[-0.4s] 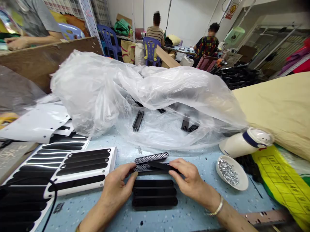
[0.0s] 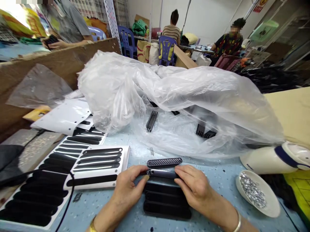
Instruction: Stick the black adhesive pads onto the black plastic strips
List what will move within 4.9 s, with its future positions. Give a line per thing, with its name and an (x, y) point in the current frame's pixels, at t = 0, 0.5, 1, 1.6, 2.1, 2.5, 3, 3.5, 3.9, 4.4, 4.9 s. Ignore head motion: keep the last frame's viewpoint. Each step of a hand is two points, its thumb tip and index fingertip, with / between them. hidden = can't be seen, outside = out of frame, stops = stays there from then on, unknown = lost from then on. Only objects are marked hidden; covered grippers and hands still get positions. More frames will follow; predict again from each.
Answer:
right hand: (180, 178)/(172, 171) (175, 180)/(169, 175) (176, 178)/(168, 175) (175, 178)/(169, 177) (175, 177)/(168, 176) (174, 177)/(168, 173) (173, 177)/(169, 171) (174, 176)/(169, 171) (182, 175)/(178, 168) (183, 180)/(181, 172) (183, 171)/(183, 180)

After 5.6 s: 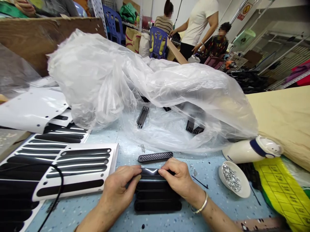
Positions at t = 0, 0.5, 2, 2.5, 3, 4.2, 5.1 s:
black adhesive pad: (151, 172) (150, 172) (158, 173) (157, 177) (155, 180) stops
black lattice plastic strip: (151, 175) (149, 175) (157, 177) (156, 184) (152, 192) stops
white backing sheet of black pads: (77, 170) (77, 170) (77, 170) (77, 170) (84, 191) (87, 207) (95, 195)
left hand: (137, 174)/(144, 172) (137, 175)/(140, 168) (140, 170)/(142, 163) (124, 203)/(135, 189) outside outside outside
right hand: (160, 169)/(160, 176) (150, 171)/(149, 172) (172, 160)/(171, 170) (176, 172)/(172, 170) (66, 227)/(60, 220) outside outside

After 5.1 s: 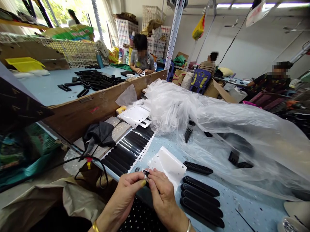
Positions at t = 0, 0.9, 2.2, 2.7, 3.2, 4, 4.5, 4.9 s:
black lattice plastic strip: (198, 168) (198, 168) (198, 168) (199, 176) (195, 175) stops
black adhesive pad: (150, 176) (203, 179) (214, 180) (217, 167) (200, 170) (197, 170) stops
white backing sheet of black pads: (162, 169) (143, 141) stops
left hand: (150, 180)/(151, 183) (165, 172)/(163, 162) (194, 174)/(197, 173) (193, 168)/(198, 167) (188, 169)/(190, 165) (187, 167)/(190, 167) stops
right hand: (152, 182)/(144, 176) (206, 186)/(202, 180) (220, 186)/(216, 185) (219, 170)/(217, 167) (213, 179)/(209, 173) (208, 175)/(204, 171) stops

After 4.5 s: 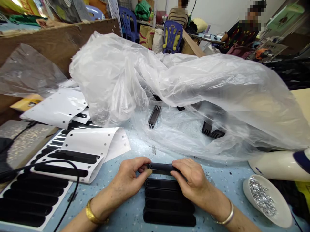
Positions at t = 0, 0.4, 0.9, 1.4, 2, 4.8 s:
black adhesive pad: (162, 168) (162, 167) (163, 167) (170, 167) (169, 167) hidden
left hand: (149, 168)/(154, 165) (148, 167)/(152, 163) (147, 170)/(156, 165) (155, 188)/(165, 169) (156, 191)/(164, 171) unknown

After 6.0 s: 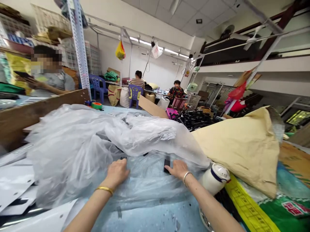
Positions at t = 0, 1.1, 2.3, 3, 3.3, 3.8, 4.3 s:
pair of black lattice plastic strips: (123, 160) outside outside outside outside outside outside
bunch of black lattice plastic strips: (168, 165) (137, 207) outside outside outside stops
left hand: (129, 169)/(129, 166) outside outside (122, 226)/outside (119, 228)/outside outside/(114, 228) outside
right hand: (168, 164)/(171, 165) (145, 219)/(143, 201) (159, 226)/outside (154, 216)/(153, 225) (149, 223)/(150, 228) outside/(153, 219) outside

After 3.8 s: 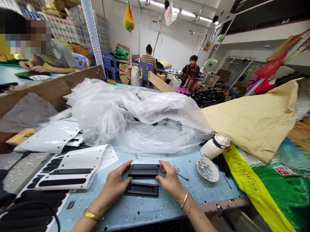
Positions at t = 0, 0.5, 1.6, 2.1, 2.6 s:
large translucent plastic bag: (137, 116) (137, 116) (137, 116) (137, 116) (138, 104)
pair of black lattice plastic strips: (142, 189) (144, 191) (142, 180) (142, 178) hidden
left hand: (129, 178)/(132, 162) (126, 196)/(127, 194) (126, 179)/(125, 168) (143, 145)/(145, 144) (145, 92)/(144, 92)
right hand: (160, 178)/(158, 163) (158, 194)/(158, 192) (157, 179)/(160, 172) (156, 143)/(156, 145) (153, 122)/(154, 121)

